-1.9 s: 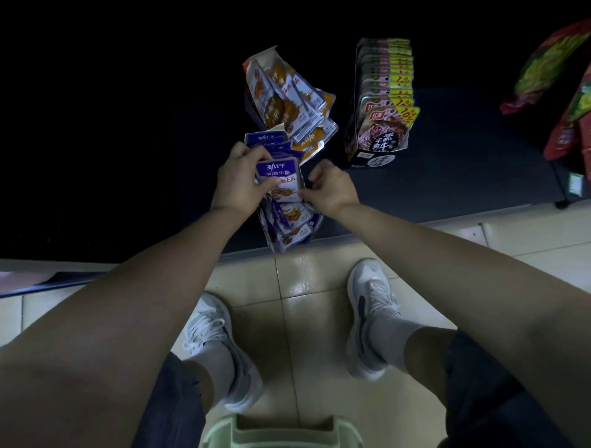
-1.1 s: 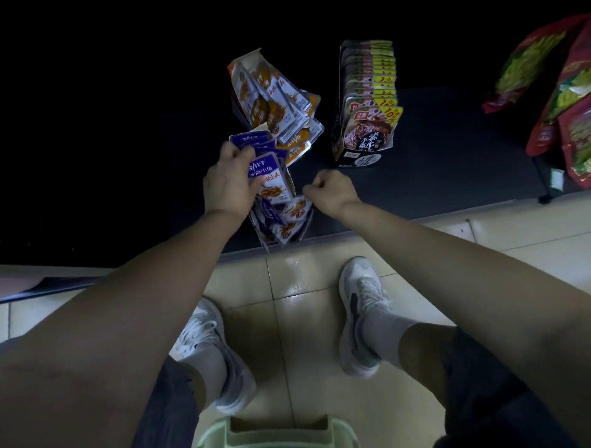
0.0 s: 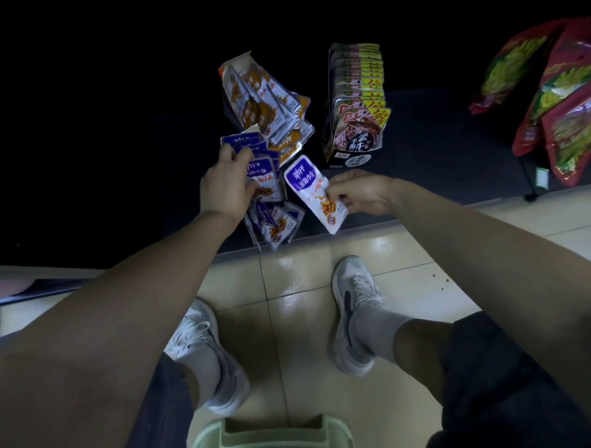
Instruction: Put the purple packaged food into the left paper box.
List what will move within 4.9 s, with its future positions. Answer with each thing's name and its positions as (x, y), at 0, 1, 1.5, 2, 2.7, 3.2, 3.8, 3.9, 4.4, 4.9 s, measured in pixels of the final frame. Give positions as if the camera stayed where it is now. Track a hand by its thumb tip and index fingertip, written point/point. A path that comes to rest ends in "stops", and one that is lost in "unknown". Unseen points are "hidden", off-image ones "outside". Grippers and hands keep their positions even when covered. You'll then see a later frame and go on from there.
purple and white snack packet: (316, 194) (267, 180) (268, 179) (266, 173) hidden hidden hidden hidden hidden hidden
purple and white snack packet: (276, 225) (276, 223) (279, 217) (309, 196) (270, 180) (261, 184) stops
purple and white snack packet: hidden hidden hidden (289, 220) (289, 220) (289, 220) (307, 207) (307, 210) (315, 212) (311, 189)
right hand: (327, 202)/(323, 199) (289, 216)/(296, 216) (292, 211)/(301, 214) (328, 190)/(323, 185) (288, 194)/(301, 187) (277, 203)/(288, 189) (316, 187)/(318, 179) (320, 195)/(314, 181) (319, 200)/(313, 196) (318, 179)/(309, 175)

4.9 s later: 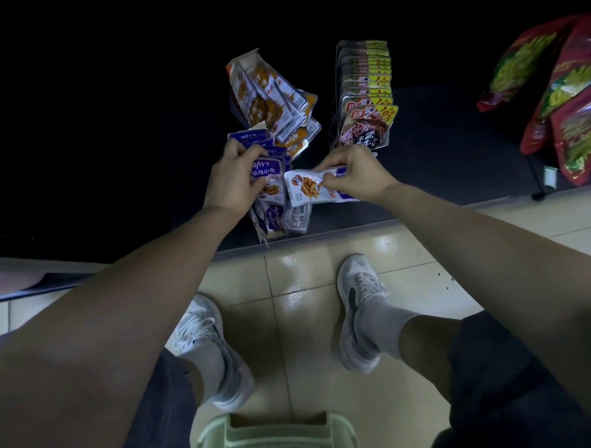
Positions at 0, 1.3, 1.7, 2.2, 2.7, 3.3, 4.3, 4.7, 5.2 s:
purple and white snack packet: (319, 187) (294, 186) (288, 182) (274, 189) (277, 186) (278, 186) (270, 179) hidden hidden
purple and white snack packet: (296, 217) (296, 217) (296, 217) (296, 217) (313, 207) (319, 187) (305, 170) (293, 182) (279, 176)
right hand: (325, 177)/(316, 172) (294, 199)/(299, 178) (306, 179)/(308, 177) (289, 196)/(300, 177) (321, 202)/(319, 189) (326, 197)/(324, 168) (307, 191)/(322, 166) (296, 192)/(299, 183) (293, 189)/(301, 181)

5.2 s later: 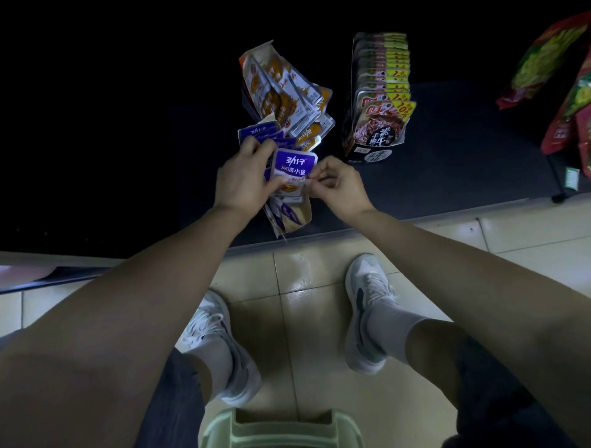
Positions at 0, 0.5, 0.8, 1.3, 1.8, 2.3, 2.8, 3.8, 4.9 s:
purple and white snack packet: (293, 174) (288, 179) (285, 178) (285, 176) (285, 167) (280, 168) (281, 160) (282, 162) hidden
purple and white snack packet: (290, 212) (290, 212) (290, 204) (313, 196) (293, 189) (283, 188) (285, 184) (286, 194) hidden
purple and white snack packet: hidden hidden hidden hidden hidden hidden (290, 212) (329, 200) (288, 194)
left hand: (285, 177)/(273, 150) (278, 180)/(274, 155) (275, 179)/(269, 156) (276, 179)/(270, 156) (280, 182)/(275, 154) (272, 182)/(268, 161) (273, 174)/(270, 157) (272, 170)/(268, 155) (273, 186)/(268, 174)
right hand: (305, 186)/(313, 178) (299, 189)/(312, 194) (295, 212)/(303, 213) (324, 182)/(332, 183) (298, 182)/(306, 179) (279, 212)/(285, 205) (299, 203)/(301, 205) (343, 201)/(344, 172) (293, 199)/(315, 201)

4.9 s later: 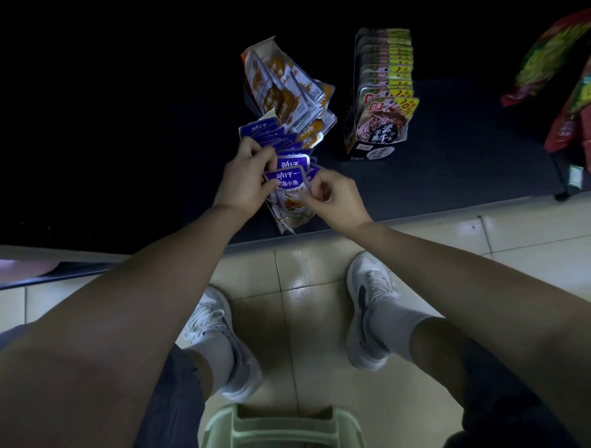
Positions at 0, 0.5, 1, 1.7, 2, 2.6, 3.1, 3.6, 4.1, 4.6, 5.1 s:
purple and white snack packet: (290, 190) (286, 176) (289, 180) (289, 180) (285, 176) (286, 190) hidden hidden hidden hidden hidden
purple and white snack packet: hidden (299, 196) (305, 204) (318, 207) (315, 207) (315, 175) (296, 183) (289, 192) (291, 194) (296, 190) (314, 188)
left hand: (275, 182)/(270, 170) (277, 179)/(271, 167) (279, 180)/(273, 167) (280, 179)/(273, 166) (280, 179)/(274, 166) (277, 172)/(273, 165) (284, 182)/(275, 171) (278, 187)/(272, 171) (278, 189)/(272, 169) (276, 201)/(271, 180) (273, 181)/(268, 180)
right hand: (294, 195)/(317, 197) (318, 188)/(328, 192) (331, 198)/(323, 184) (340, 204)/(337, 204) (335, 201)/(331, 200) (322, 186)/(334, 186) (304, 188)/(316, 189) (323, 189)/(318, 180) (306, 191)/(301, 164) (305, 197)/(313, 174) (322, 189)/(329, 179)

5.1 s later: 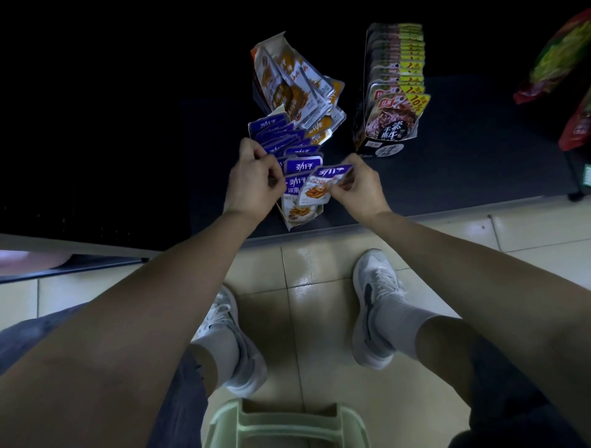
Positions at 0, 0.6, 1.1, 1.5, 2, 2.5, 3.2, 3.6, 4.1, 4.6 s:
paper box of purple snack packets: (287, 170) (287, 170) (287, 170) (287, 170) (287, 170) (287, 170) (284, 171) (273, 169) stops
purple and white snack packet: (322, 185) (302, 197) (295, 202) (302, 208) (323, 219) (312, 218) (299, 210) (275, 211) stops
left hand: (281, 178)/(276, 176) (288, 195)/(283, 180) (281, 196)/(267, 187) (285, 199)/(295, 182) (282, 196)/(294, 181) (283, 193)/(286, 183) (291, 199)/(264, 159) (271, 174)/(247, 153) (265, 156)/(253, 136) (256, 135)/(243, 124)
right hand: (330, 186)/(337, 176) (307, 203)/(322, 185) (312, 198)/(317, 159) (315, 201)/(310, 190) (339, 218)/(342, 211) (318, 218)/(323, 206) (296, 214)/(306, 162) (279, 204)/(298, 150) (275, 178)/(285, 131) (273, 161)/(291, 116)

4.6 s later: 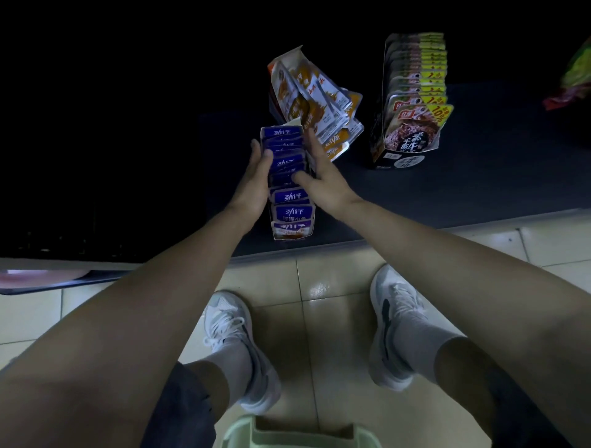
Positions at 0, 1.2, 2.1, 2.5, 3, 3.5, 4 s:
left hand: (273, 150)/(259, 138) (267, 176)/(289, 170) (280, 193)/(260, 175) (275, 206)/(267, 185) (299, 249)/(285, 209) (288, 243)/(283, 219) (289, 240)/(283, 203)
right hand: (289, 176)/(307, 130) (294, 182)/(300, 142) (299, 197)/(309, 164) (321, 205)/(308, 199) (322, 195)/(309, 193) (312, 201)/(305, 197) (310, 202)/(307, 201)

